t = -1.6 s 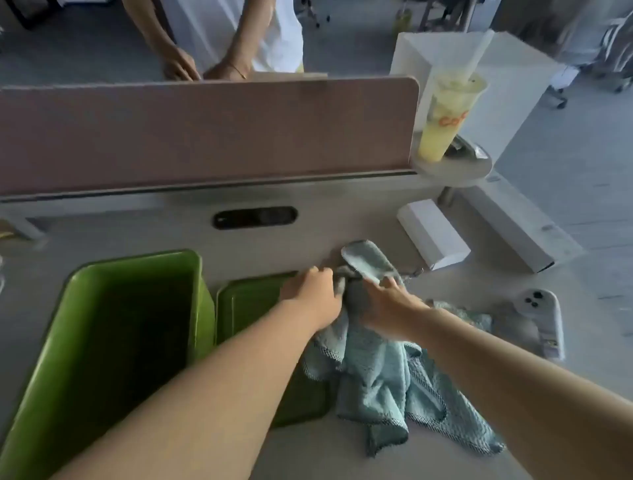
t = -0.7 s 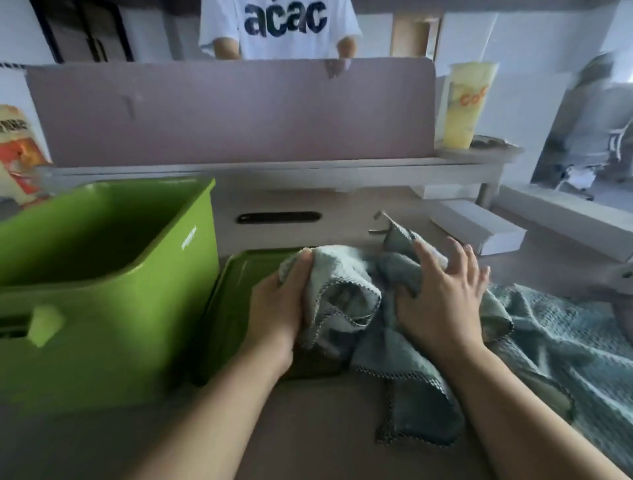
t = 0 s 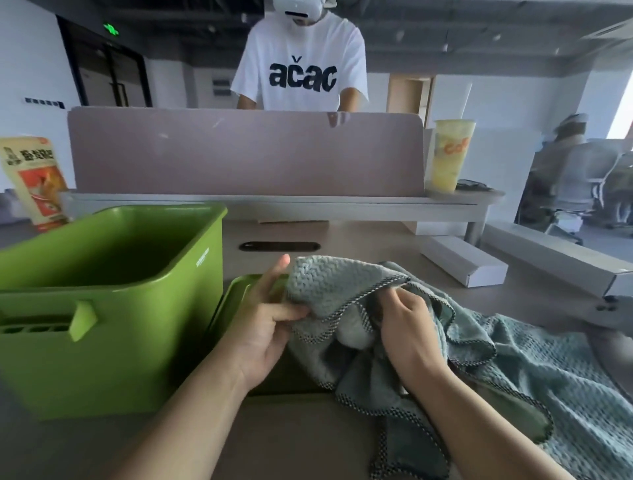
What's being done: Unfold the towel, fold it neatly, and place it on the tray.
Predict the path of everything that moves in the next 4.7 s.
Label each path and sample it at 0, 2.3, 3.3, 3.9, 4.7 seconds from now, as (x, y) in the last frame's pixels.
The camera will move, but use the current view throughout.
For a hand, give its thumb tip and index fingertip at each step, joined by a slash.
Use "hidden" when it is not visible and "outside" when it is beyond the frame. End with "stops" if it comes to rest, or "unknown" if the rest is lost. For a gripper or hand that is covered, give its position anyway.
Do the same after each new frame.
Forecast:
light teal towel with checkered trim: (341, 317) hidden (357, 224) (376, 218) (376, 195)

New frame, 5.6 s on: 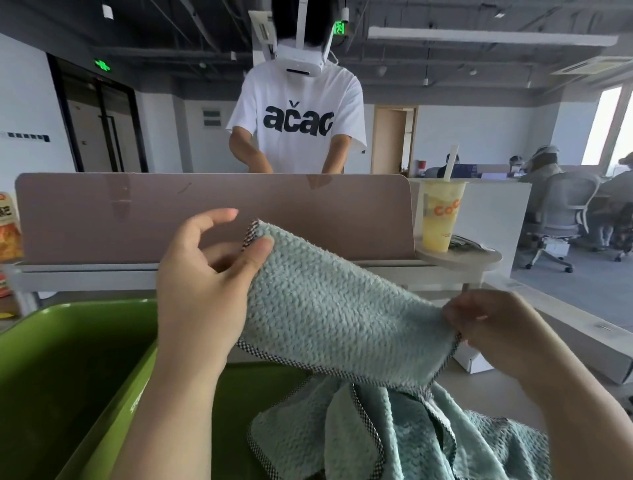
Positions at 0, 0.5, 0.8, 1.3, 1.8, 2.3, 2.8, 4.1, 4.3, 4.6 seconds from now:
light teal towel with checkered trim: (341, 312) (368, 371) (368, 333) (333, 338) (336, 341) (338, 337) (332, 365) (291, 386) (290, 374) (286, 339)
left hand: (275, 234)/(239, 206) (369, 294)/(354, 207) (334, 280)/(338, 240) (318, 242)/(322, 210) (334, 253)/(328, 231) (335, 204)/(314, 225) (336, 263)/(333, 250) (306, 240)/(308, 247) (297, 231)/(303, 235) (274, 212)/(280, 214)
right hand: (443, 314)/(437, 322) (348, 284)/(362, 309) (406, 256)/(393, 254) (388, 264)/(391, 238) (407, 236)/(422, 251) (444, 230)/(430, 226) (377, 250)/(380, 238) (296, 337)/(303, 342) (295, 346)/(303, 357) (299, 366)/(306, 376)

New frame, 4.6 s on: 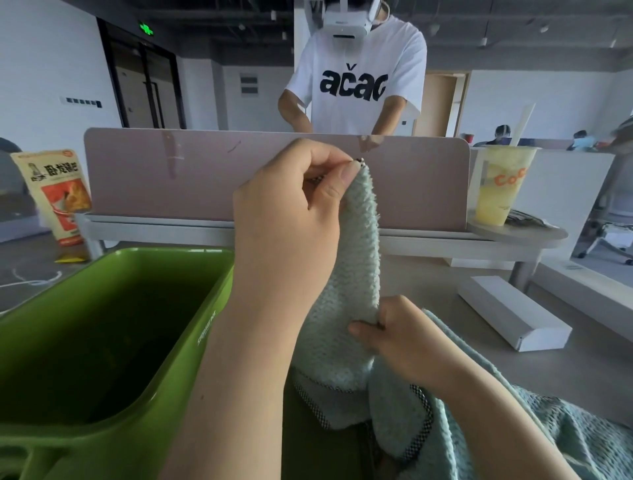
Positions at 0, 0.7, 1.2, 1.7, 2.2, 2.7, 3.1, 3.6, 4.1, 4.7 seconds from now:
light teal towel with checkered trim: (344, 292) (350, 288) (421, 323) (427, 310) (407, 299) (405, 278) (396, 282) (387, 293) (432, 297) (429, 270)
left hand: (350, 156)/(356, 159) (339, 145)/(345, 151) (336, 152)/(369, 219) (398, 178)/(393, 187) (390, 186)/(386, 188) (378, 230)/(379, 193) (364, 213)/(365, 191) (391, 209)/(385, 210) (441, 283)/(418, 251) (415, 203)/(401, 179)
right hand: (349, 322)/(354, 333) (338, 334)/(341, 323) (452, 237)/(426, 226) (456, 243)/(419, 230) (450, 233)/(463, 199) (460, 251)/(463, 214) (453, 247)/(460, 230) (441, 274)/(444, 266) (438, 257)/(434, 251) (488, 230)/(493, 163)

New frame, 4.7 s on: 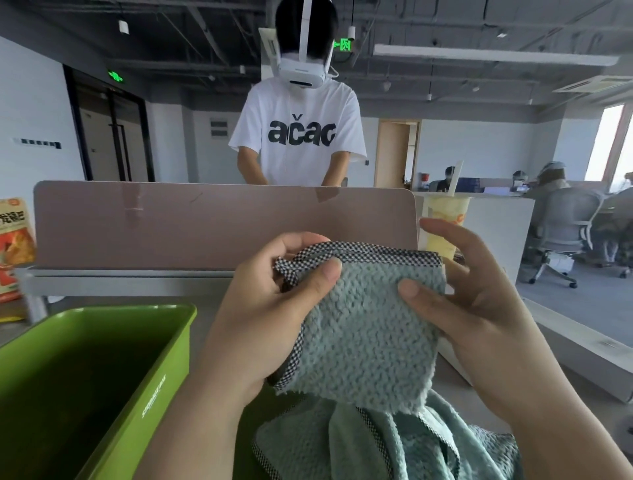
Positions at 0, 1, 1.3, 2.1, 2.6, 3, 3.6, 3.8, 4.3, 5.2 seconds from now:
light teal towel with checkered trim: (364, 329) (371, 347) (371, 346) (349, 361) (352, 334) (368, 315) (343, 297) (302, 339) (254, 459) (253, 463)
left hand: (345, 270)/(337, 243) (363, 270)/(347, 267) (333, 272)/(329, 268) (335, 274)/(334, 296) (310, 234)/(316, 258) (353, 295)/(354, 293) (306, 270)/(297, 260) (263, 308)/(264, 305) (217, 448)/(204, 402) (237, 465)/(244, 414)
right hand: (410, 291)/(413, 229) (422, 274)/(411, 257) (421, 271)/(415, 255) (374, 324)/(381, 333) (395, 277)/(371, 290) (398, 268)/(377, 283) (367, 292)/(348, 297) (319, 321)/(309, 339) (271, 430)/(268, 452) (254, 460)/(257, 414)

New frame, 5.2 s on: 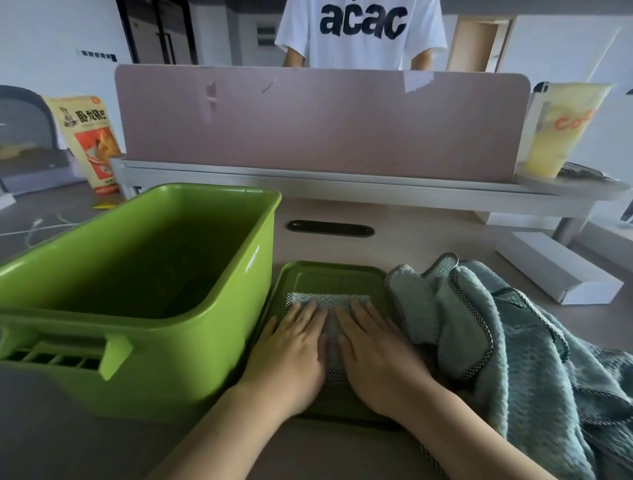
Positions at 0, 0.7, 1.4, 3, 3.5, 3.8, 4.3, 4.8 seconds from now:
light teal towel with checkered trim: (331, 335) (437, 327) stops
light teal towel with checkered trim and loop: (440, 317) (474, 320) (524, 308) hidden hidden (535, 206) (582, 201) (565, 226)
left hand: (322, 330)/(325, 294) (327, 332)/(322, 298) (448, 242)/(453, 247) unknown
right hand: (339, 328)/(337, 295) (399, 322)/(401, 282) (460, 282)/(460, 292) unknown

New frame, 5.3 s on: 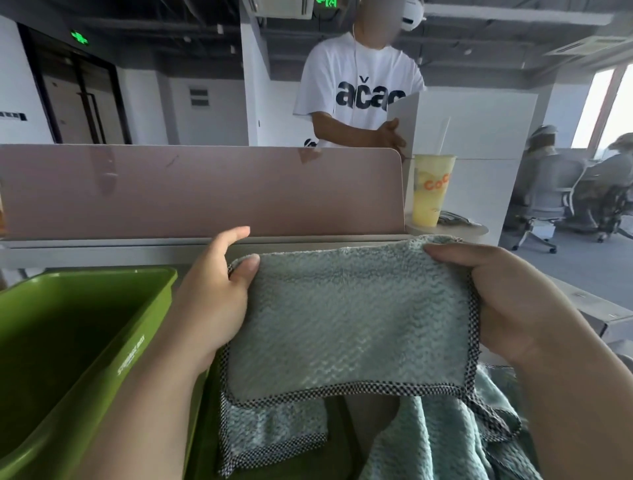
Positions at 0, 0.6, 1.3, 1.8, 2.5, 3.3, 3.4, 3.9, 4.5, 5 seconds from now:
light teal towel with checkered trim and loop: (351, 322) (337, 310) (343, 288) (327, 311) (353, 326) (330, 348) (330, 348) (337, 350) (335, 370) (332, 384)
left hand: (257, 250)/(257, 222) (249, 240)/(247, 244) (249, 243)/(247, 241) (243, 219)/(247, 225) (341, 286)/(351, 242) (309, 282)/(336, 226) (312, 280)/(340, 224) (308, 243)/(328, 222) (351, 244)/(349, 238) (336, 249)/(332, 240)
right hand: (415, 252)/(397, 249) (430, 258)/(427, 243) (443, 250)/(436, 235) (420, 299)/(423, 306) (364, 263)/(357, 263) (384, 267)/(381, 218) (381, 266)/(378, 220) (416, 235)/(401, 211) (330, 259)/(352, 298) (321, 307)/(353, 336)

